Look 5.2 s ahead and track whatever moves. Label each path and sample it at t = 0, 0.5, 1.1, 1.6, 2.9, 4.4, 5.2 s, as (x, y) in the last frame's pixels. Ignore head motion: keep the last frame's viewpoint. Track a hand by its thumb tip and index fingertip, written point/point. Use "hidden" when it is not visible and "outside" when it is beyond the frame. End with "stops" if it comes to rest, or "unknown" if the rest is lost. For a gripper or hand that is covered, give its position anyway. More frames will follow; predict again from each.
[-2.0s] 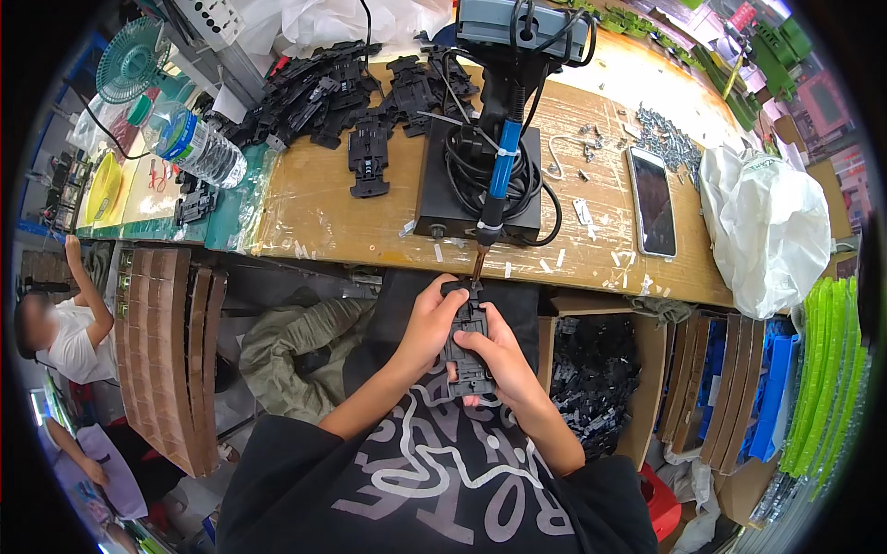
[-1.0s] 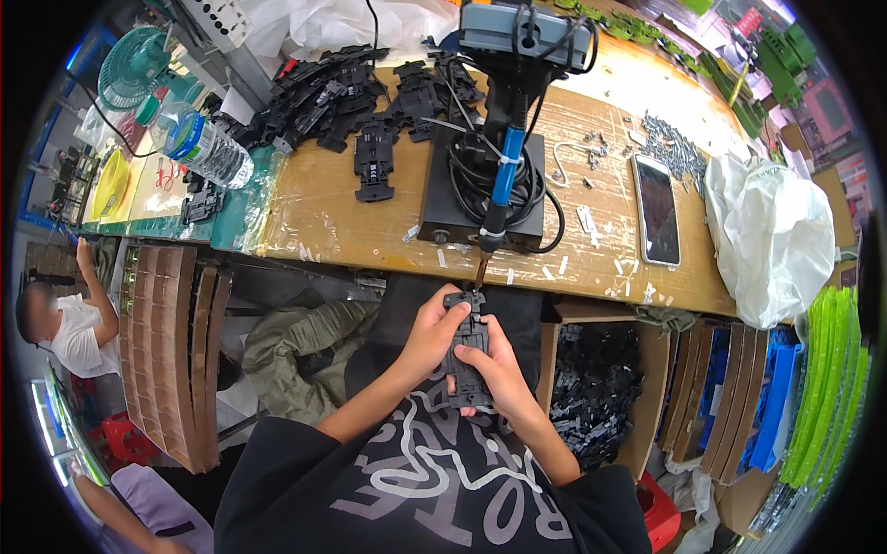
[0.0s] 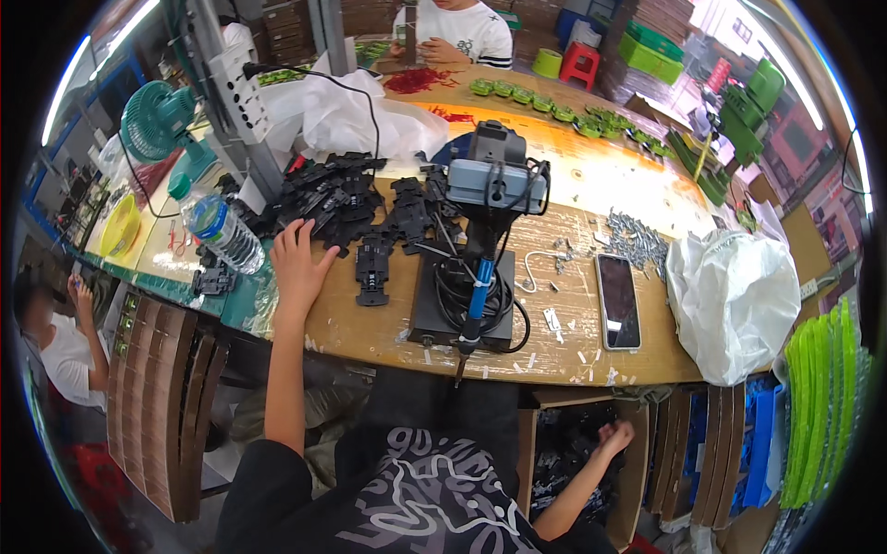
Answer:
black plastic toy car chassis: hidden (322, 231) (296, 231) (305, 280) (481, 385) (450, 444) (437, 432)
left hand: (331, 248)/(312, 224) (324, 246)/(311, 225) (293, 237)/(291, 230) (288, 267)/(309, 255) (482, 409)/(488, 383) (462, 431)/(472, 427) (439, 403)/(440, 397)
right hand: (621, 421)/(624, 420) (631, 261)/(635, 256) (619, 239)/(618, 236) (627, 240)/(623, 239) (522, 348)/(536, 317) (481, 429)/(478, 421) (431, 434)/(437, 421)

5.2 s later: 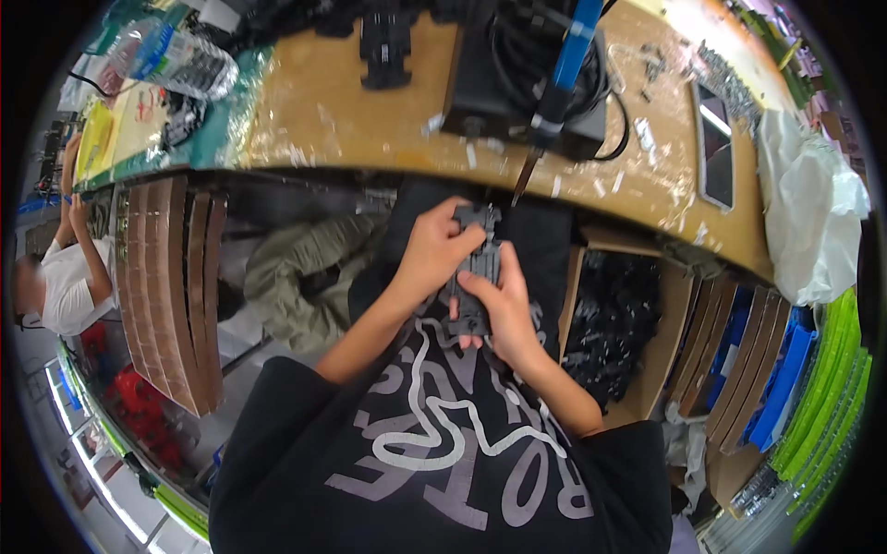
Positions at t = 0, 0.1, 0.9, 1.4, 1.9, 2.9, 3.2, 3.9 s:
black plastic toy car chassis: (474, 270) (482, 266) (500, 269) stops
left hand: (478, 228)/(479, 220) (483, 224)/(486, 213) (501, 228)/(502, 214) (499, 234)/(502, 220) (499, 228)/(499, 211) stops
right hand: (467, 273)/(475, 254) (474, 269)/(482, 249) (489, 272)/(503, 246) (488, 281)/(501, 254) (487, 276)/(500, 249) stops

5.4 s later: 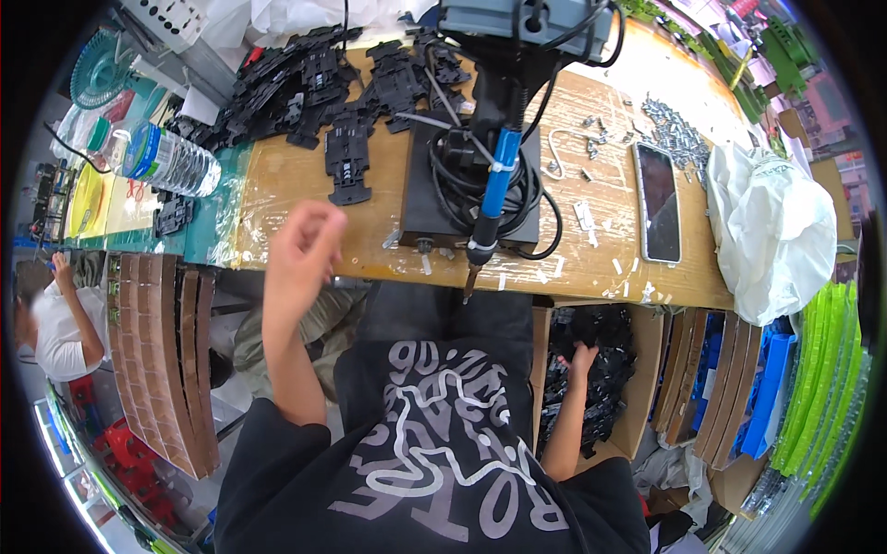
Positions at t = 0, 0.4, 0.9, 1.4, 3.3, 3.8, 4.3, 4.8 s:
black plastic toy car chassis: (348, 161) (340, 158) (319, 142) (327, 160) (317, 191) (404, 281) (411, 313) (417, 339)
small silver metal clip: hidden hidden hidden hidden (706, 198) (508, 318) (507, 308) (508, 316)
left hand: (344, 221)/(341, 226) (354, 164)/(321, 159) (335, 155)/(325, 158) (335, 162)/(324, 167) (320, 204)/(309, 184) (437, 309)/(427, 282) (458, 341)/(433, 305) (464, 357)/(428, 332)
right hand: (576, 340)/(585, 338) (640, 337)/(652, 335) (696, 184)/(706, 176) (680, 186)/(688, 181) (704, 204)/(707, 200) (511, 323)/(530, 314) (507, 318)/(521, 304) (508, 324)/(526, 308)

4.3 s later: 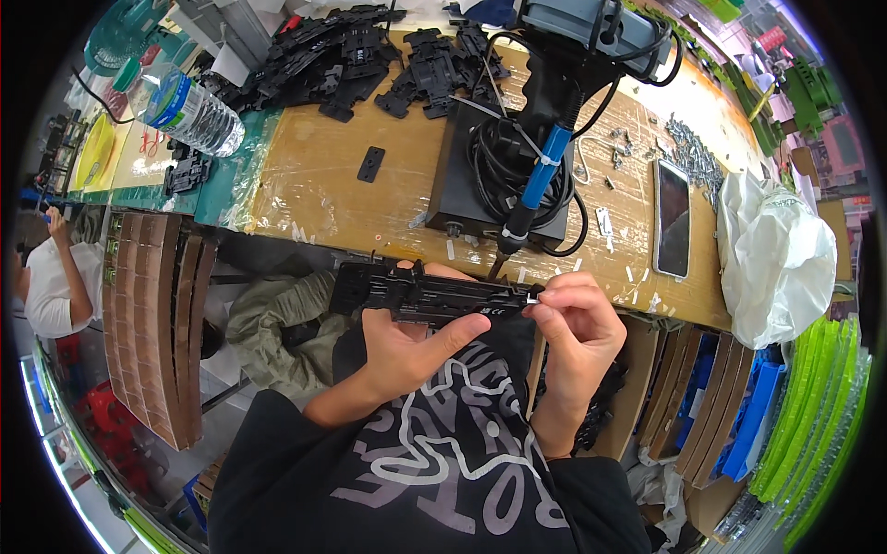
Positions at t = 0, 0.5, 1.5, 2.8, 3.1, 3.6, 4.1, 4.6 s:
black plastic toy car chassis: (432, 296) (443, 321) (431, 395) (458, 348) stops
left hand: (484, 326)/(464, 288) (488, 344)/(456, 314) (471, 354)/(502, 350) (464, 308)/(465, 299) (464, 308)/(465, 299) (463, 303)/(466, 291) (461, 300)/(466, 288) (463, 301)/(469, 299)
right hand: (531, 310)/(547, 296) (531, 315)/(550, 301) (499, 356)/(500, 347) (482, 341)/(476, 330) (482, 342)/(476, 331) (484, 337)/(478, 325) stops

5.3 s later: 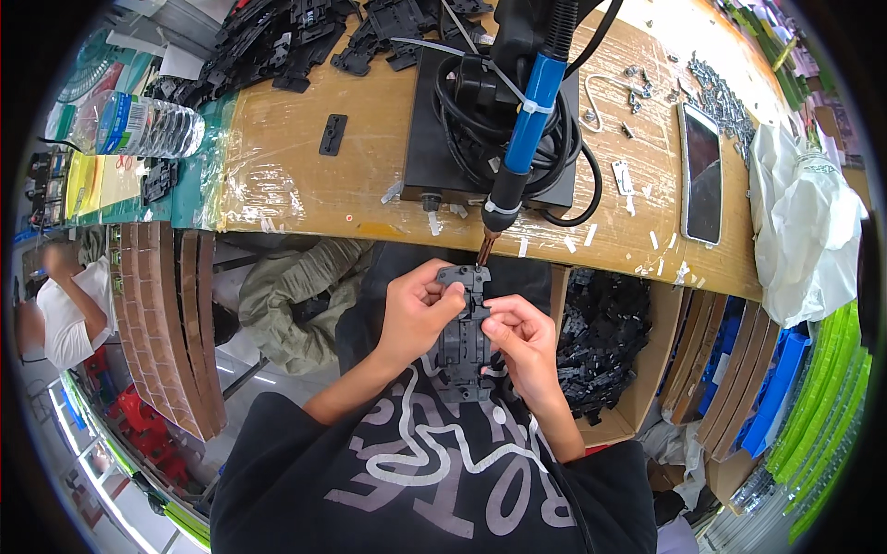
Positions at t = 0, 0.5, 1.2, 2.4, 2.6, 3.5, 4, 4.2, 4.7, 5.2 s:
black plastic toy car chassis: (463, 334) (529, 336) hidden hidden hidden hidden hidden hidden hidden hidden
black plastic toy car chassis: hidden hidden (256, 33) (222, 52) (208, 51) (457, 337) (485, 355) (481, 354) (465, 399) (460, 333)
small silver metal clip: hidden hidden hidden hidden hidden (624, 296) (554, 320) (546, 316) hidden hidden
left hand: (460, 287)/(464, 280) (443, 311)/(456, 289) (266, 39)/(240, 21) (229, 39)/(222, 37) (202, 55)/(213, 57) (448, 312)/(501, 363) (488, 328)/(513, 385) (489, 324)/(509, 381) (486, 394)/(503, 370) (474, 318)/(470, 281)
right hand: (489, 322)/(484, 309) (545, 327)/(547, 317) (608, 321)/(626, 324) (735, 160)/(737, 154) (732, 169)/(733, 165) (637, 300)/(658, 303) (565, 318)/(604, 315) (560, 311)/(595, 313) (542, 377)/(543, 364) (489, 330)/(488, 315)

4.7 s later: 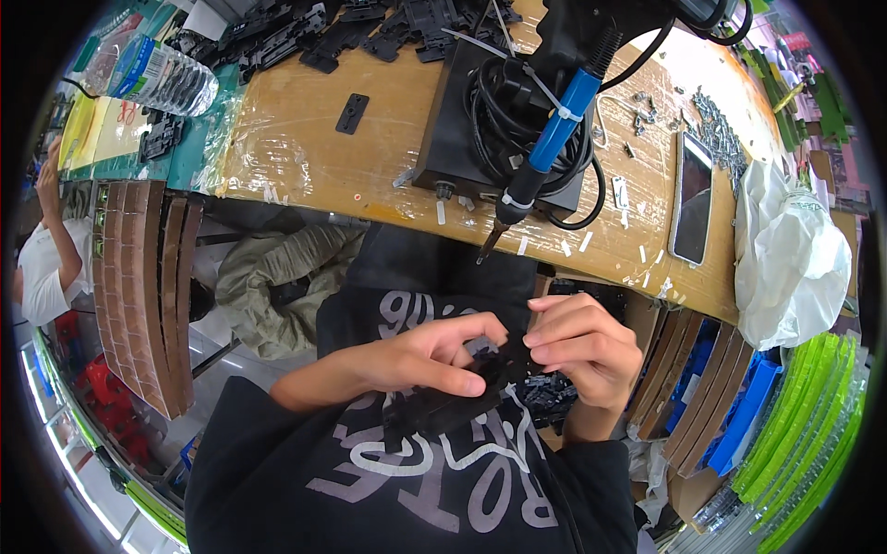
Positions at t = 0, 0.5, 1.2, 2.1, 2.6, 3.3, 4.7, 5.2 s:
black plastic toy car chassis: (460, 386) (451, 325) (456, 329) (450, 317) (453, 314) (452, 318) (450, 324) hidden
left hand: (481, 383)/(495, 362) (467, 310)/(466, 275) (469, 312)/(470, 272) (465, 303)/(464, 266) (469, 303)/(467, 266) (467, 306)/(466, 268) (464, 312)/(467, 271) (384, 297)/(400, 253)
right hand: (537, 369)/(540, 355) (480, 324)/(478, 310) (479, 341)/(484, 330) (475, 331)/(480, 322) (477, 327)/(481, 316) (477, 332)/(481, 321) (470, 340)/(473, 327) (576, 309)/(577, 309)

